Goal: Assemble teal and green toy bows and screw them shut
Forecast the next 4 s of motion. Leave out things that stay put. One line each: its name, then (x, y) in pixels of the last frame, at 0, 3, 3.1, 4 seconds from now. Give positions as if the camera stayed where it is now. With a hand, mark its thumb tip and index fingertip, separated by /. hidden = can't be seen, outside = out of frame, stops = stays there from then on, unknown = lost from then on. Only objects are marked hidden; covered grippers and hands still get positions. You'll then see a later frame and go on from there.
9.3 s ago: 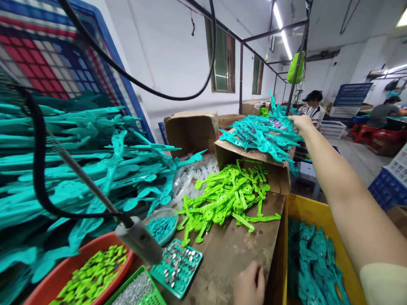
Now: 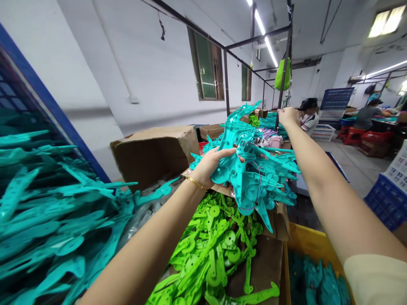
teal toy bow half: hidden (290, 88) (261, 109) (206, 174)
right hand: (279, 111)/(281, 114) (318, 133)/(315, 146) (296, 144)/(290, 155) (202, 199)/(205, 185)

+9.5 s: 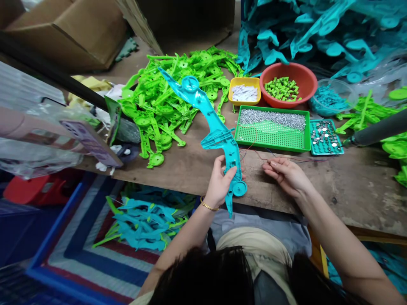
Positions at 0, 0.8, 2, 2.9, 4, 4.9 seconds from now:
teal toy bow half with battery slot: (220, 137) (233, 138) (228, 141) stops
small circuit board with LED wires: (267, 162) (254, 159) (253, 164) (241, 162) (254, 171) (239, 162)
left hand: (239, 165)/(230, 159) (249, 167)/(242, 158) (248, 169)/(239, 159) stops
right hand: (269, 163)/(269, 161) (254, 162)/(252, 161) (262, 158)/(259, 157) (242, 166)/(240, 164) (260, 162)/(261, 161) (241, 167)/(237, 166)

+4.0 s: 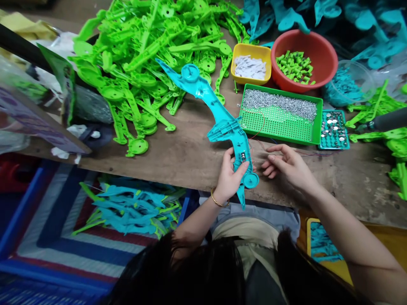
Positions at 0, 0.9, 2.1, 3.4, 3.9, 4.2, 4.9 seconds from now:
teal toy bow half with battery slot: (227, 129) (227, 129) (192, 146) (193, 140) (200, 145) (233, 160) (250, 185)
small circuit board with LED wires: (258, 164) (243, 154) (226, 149) (237, 161) (249, 147) (257, 150) (262, 155)
left hand: (251, 162)/(239, 150) (250, 162)/(240, 149) (224, 173)/(212, 163) (228, 166)/(214, 157) (234, 170)/(221, 162) (267, 192)/(258, 176) (252, 210)/(252, 180)
right hand: (267, 156)/(266, 154) (244, 161)/(239, 159) (231, 156)/(230, 154) (243, 167)/(239, 162) (251, 169)/(248, 154) (283, 190)/(274, 183) (264, 165)/(263, 157)

